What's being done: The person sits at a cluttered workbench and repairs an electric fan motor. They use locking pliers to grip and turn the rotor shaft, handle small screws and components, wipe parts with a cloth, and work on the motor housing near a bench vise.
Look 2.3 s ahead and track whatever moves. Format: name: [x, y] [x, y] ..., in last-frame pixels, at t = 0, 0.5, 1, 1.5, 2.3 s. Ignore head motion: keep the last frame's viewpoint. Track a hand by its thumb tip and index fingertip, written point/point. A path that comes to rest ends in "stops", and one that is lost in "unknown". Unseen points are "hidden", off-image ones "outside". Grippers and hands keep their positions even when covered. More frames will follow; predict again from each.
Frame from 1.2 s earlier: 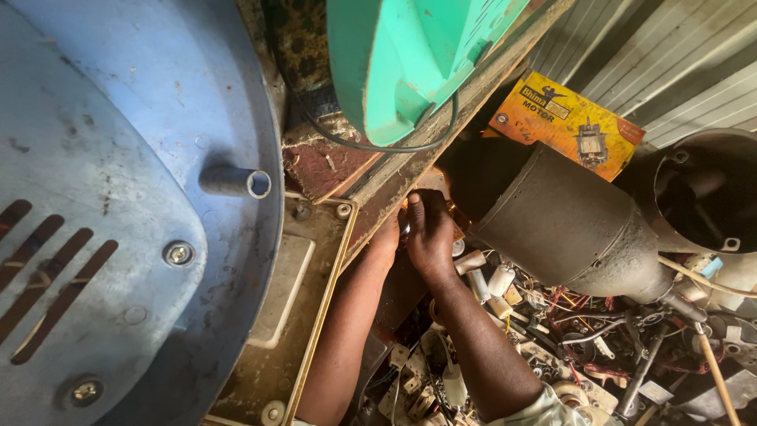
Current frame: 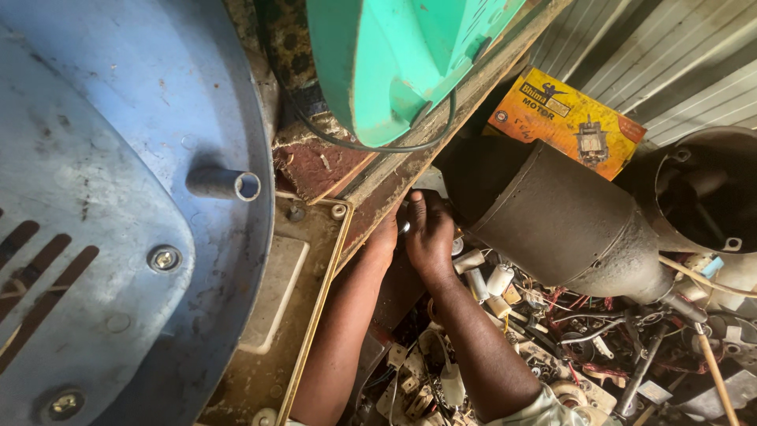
small shiny metal part: [405, 224] [404, 224] [404, 224] [403, 224] [455, 225]
left hand: [398, 192]/[392, 185] [399, 192]/[396, 185] [399, 194]/[396, 187] [399, 191]/[402, 189] [454, 243]/[454, 224]
right hand: [414, 194]/[407, 197] [411, 198]/[410, 197] [415, 193]/[402, 201] [413, 200]/[408, 197] [461, 242]/[455, 229]

